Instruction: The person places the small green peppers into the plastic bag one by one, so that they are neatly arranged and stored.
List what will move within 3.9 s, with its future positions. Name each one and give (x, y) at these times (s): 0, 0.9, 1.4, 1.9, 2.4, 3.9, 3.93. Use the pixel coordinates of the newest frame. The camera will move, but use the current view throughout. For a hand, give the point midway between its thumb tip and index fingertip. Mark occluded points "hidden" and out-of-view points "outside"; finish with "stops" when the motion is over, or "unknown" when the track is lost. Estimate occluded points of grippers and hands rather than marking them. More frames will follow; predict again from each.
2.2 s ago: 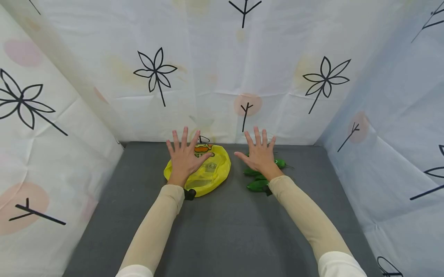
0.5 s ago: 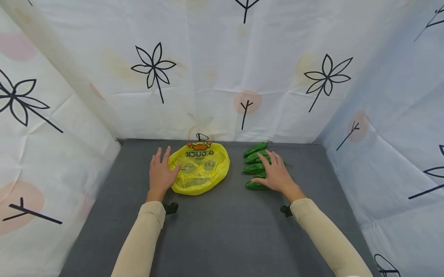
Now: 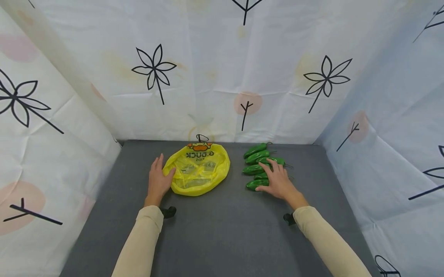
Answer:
small green pepper: (259, 185) (259, 185) (259, 186) (259, 186) (258, 178) (230, 153) (230, 153)
left hand: (166, 161) (160, 167) (159, 170) (160, 171) (160, 171) (163, 173) (163, 173)
right hand: (257, 176) (258, 184) (259, 187) (259, 187) (259, 179) (230, 153) (230, 153)

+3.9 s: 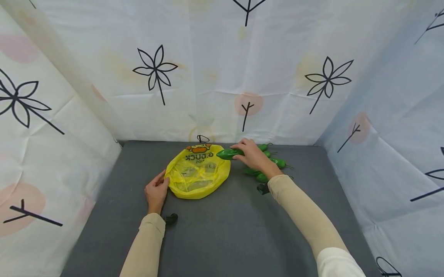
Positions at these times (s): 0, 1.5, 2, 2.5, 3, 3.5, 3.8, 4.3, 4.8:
small green pepper: (231, 154) (207, 150) (200, 153) (197, 156) stops
right hand: (231, 154) (208, 149) (200, 152) (196, 156) (195, 158) (195, 157) (195, 155) (194, 151) (192, 147)

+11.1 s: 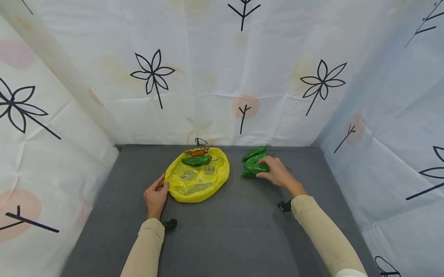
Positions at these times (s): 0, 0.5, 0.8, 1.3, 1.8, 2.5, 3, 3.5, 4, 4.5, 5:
small green pepper: (259, 168) (253, 160) (247, 157) (233, 152) (221, 151) (206, 153) (200, 156) (194, 160) (192, 164) (193, 166) (193, 169)
right hand: (257, 170) (250, 161) (245, 157) (232, 152) (220, 152) (204, 154) (197, 156) (191, 160) (189, 165) stops

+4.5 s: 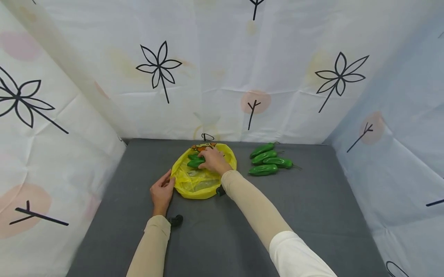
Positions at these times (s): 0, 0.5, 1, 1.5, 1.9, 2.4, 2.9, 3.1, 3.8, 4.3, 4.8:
right hand: (196, 162) (195, 162) (195, 156) (199, 146) (204, 142) (215, 144) (228, 148) (232, 150) (247, 156) (255, 162) (259, 167)

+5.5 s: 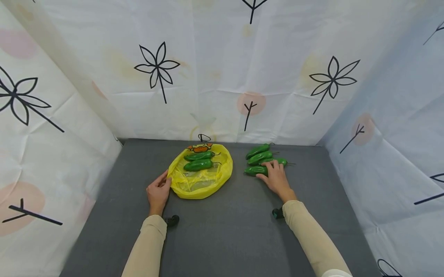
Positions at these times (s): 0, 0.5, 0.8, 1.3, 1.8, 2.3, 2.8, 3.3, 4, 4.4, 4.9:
small green pepper: (258, 170) (259, 172) (258, 173) (259, 172) (258, 165) (251, 161) (242, 157) (230, 155) (215, 154) (207, 153) (198, 157)
right hand: (259, 170) (259, 172) (258, 173) (259, 171) (259, 165) (252, 159) (243, 156) (231, 153) (216, 152) (207, 152) (200, 156)

